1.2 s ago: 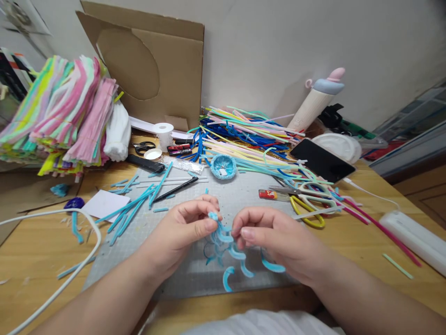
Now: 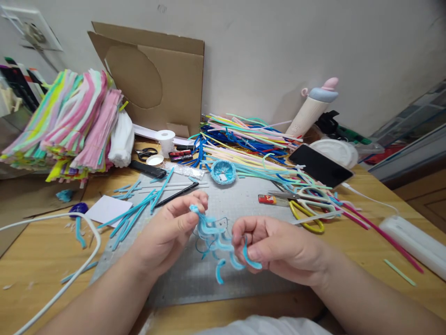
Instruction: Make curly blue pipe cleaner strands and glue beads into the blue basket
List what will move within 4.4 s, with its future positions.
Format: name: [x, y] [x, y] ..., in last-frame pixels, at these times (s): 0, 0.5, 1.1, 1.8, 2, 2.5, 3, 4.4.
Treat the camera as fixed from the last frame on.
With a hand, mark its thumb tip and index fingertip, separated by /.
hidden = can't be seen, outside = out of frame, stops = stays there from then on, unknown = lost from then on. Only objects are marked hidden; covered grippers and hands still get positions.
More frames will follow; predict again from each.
bunch of curly blue pipe cleaner strands: [215, 237] [215, 238] [224, 264] [229, 273] [229, 266] [227, 261] [226, 254] [209, 235]
left hand: [201, 213]/[202, 214] [203, 213]/[202, 213] [216, 239]/[218, 240] [221, 253]/[223, 253] [222, 250]/[223, 250] [218, 240]/[223, 242] [221, 229]/[225, 231] [203, 205]/[205, 203]
right hand: [248, 258]/[237, 245] [236, 250]/[231, 247] [252, 264]/[229, 257] [252, 242]/[232, 261] [250, 241]/[223, 256] [242, 248]/[228, 256] [233, 249]/[230, 256] [288, 256]/[297, 256]

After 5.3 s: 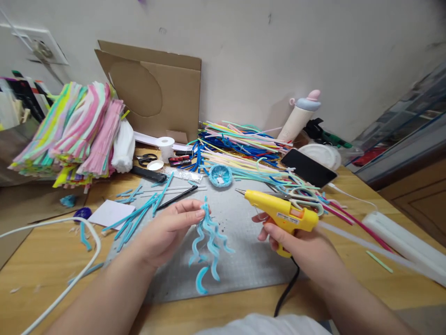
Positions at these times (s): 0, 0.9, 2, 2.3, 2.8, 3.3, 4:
bunch of curly blue pipe cleaner strands: [209, 240] [220, 263] [234, 274] [234, 274] [233, 274] [235, 275] [212, 230]
yellow hot glue gun: [284, 215] [294, 228] [228, 196] [229, 196] [228, 195] [233, 197] [280, 204]
left hand: [207, 213]/[208, 209] [224, 236]/[221, 235] [236, 252]/[233, 248] [233, 253]/[230, 249] [232, 251]/[229, 247] [234, 251]/[232, 249] [205, 208]/[206, 205]
right hand: [263, 222]/[258, 219] [266, 227]/[264, 217] [263, 222]/[267, 212] [265, 219]/[267, 212] [261, 211]/[265, 212] unknown

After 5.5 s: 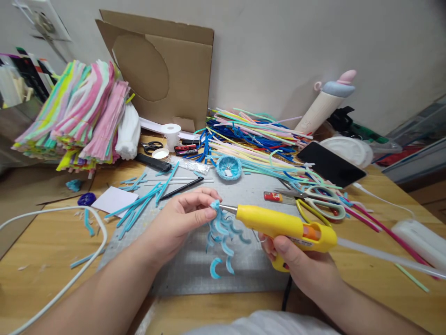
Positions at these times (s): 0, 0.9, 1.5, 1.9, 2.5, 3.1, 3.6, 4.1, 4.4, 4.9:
bunch of curly blue pipe cleaner strands: [222, 234] [222, 233] [221, 232] [220, 230] [208, 212] [179, 198] [183, 203] [221, 240] [224, 240] [224, 245]
yellow hot glue gun: [286, 230] [285, 230] [285, 230] [282, 230] [294, 210] [278, 253] stops
thin wire strand with blue pipe cleaner tips: [210, 192] [210, 192] [210, 192] [210, 192] [210, 192] [210, 192] [206, 190] [239, 193] [248, 200] [244, 217]
left hand: [219, 212]/[220, 212] [219, 210]/[220, 211] [217, 209]/[218, 209] [216, 206]/[217, 207] [202, 189]/[203, 185] [165, 165]/[172, 167] [173, 174]/[182, 170] [222, 210]/[222, 207] [225, 213]/[226, 210] [227, 214]/[228, 213]
right hand: [272, 236]/[265, 240] [270, 237]/[266, 245] [267, 238]/[261, 239] [264, 236]/[257, 233] [281, 214]/[266, 221] [265, 224]/[280, 241] [203, 198]/[204, 193] [244, 216]/[249, 215] [250, 215]/[253, 212] [248, 235]/[255, 240]

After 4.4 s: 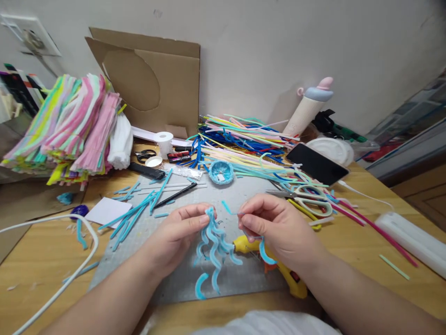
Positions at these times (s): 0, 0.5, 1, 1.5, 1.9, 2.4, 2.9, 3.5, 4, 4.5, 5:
bunch of curly blue pipe cleaner strands: [214, 245] [214, 249] [215, 250] [215, 245] [214, 235] [217, 239] [216, 241] [219, 250] stops
thin wire strand with blue pipe cleaner tips: [226, 207] [222, 224] [224, 222] [235, 210] [236, 199] [232, 201] [228, 215] [218, 224] [217, 222] hidden hidden
left hand: [214, 218]/[216, 216] [215, 220]/[218, 218] [216, 221]/[219, 217] [214, 216]/[216, 214] [210, 213]/[212, 209] [212, 214]/[211, 209] [212, 215]/[212, 210] [216, 220]/[218, 218] [217, 222]/[219, 220] [221, 225]/[220, 224] [221, 225]/[220, 223]
right hand: [237, 219]/[241, 216] [236, 239]/[242, 243] [238, 238]/[247, 244] [235, 230]/[240, 225] [246, 214]/[251, 215] [241, 215]/[243, 212] [240, 230]/[239, 236] [237, 234]/[235, 238] [234, 234]/[231, 237] [228, 234]/[227, 235] [226, 232]/[227, 232]

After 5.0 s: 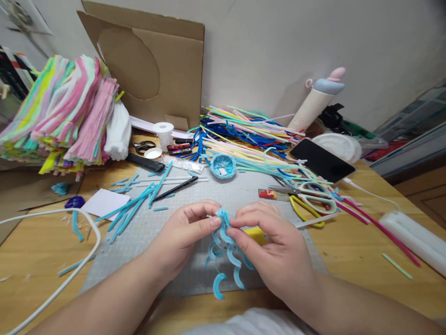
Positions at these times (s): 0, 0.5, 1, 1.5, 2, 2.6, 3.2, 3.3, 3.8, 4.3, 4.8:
bunch of curly blue pipe cleaner strands: [225, 247] [224, 248] [225, 251] [225, 251] [226, 252] [226, 254] [224, 257] [224, 257] [226, 257] [224, 256] [222, 251]
left hand: [225, 220]/[223, 218] [226, 221]/[223, 219] [225, 220]/[224, 221] [225, 221]/[224, 218] [229, 222]/[224, 222] [229, 224]/[224, 229] stops

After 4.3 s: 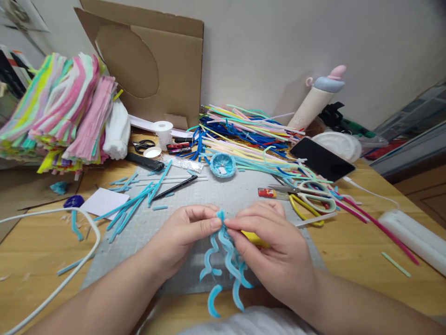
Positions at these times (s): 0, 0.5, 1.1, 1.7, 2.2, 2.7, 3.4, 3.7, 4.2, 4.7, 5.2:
bunch of curly blue pipe cleaner strands: [224, 255] [222, 250] [218, 245] [216, 235] [209, 235] [215, 235] [216, 262] [215, 281] [215, 269] [219, 249] [227, 260]
left hand: [227, 222]/[221, 227] [223, 216]/[221, 227] [227, 227]/[226, 227] [215, 230]/[230, 226] [209, 204]/[209, 209] [214, 208]/[215, 212] [234, 241]/[233, 250] [241, 253]/[236, 262] [234, 242]/[235, 252] [225, 221]/[225, 220] [223, 225]/[229, 223]
right hand: [234, 227]/[224, 230] [236, 227]/[222, 227] [234, 236]/[225, 235] [251, 229]/[235, 231] [250, 224]/[236, 225] [236, 233]/[234, 223] [242, 235]/[237, 241] [244, 238]/[239, 246] [236, 241]/[236, 241] [223, 243]/[221, 232] [232, 242]/[232, 243]

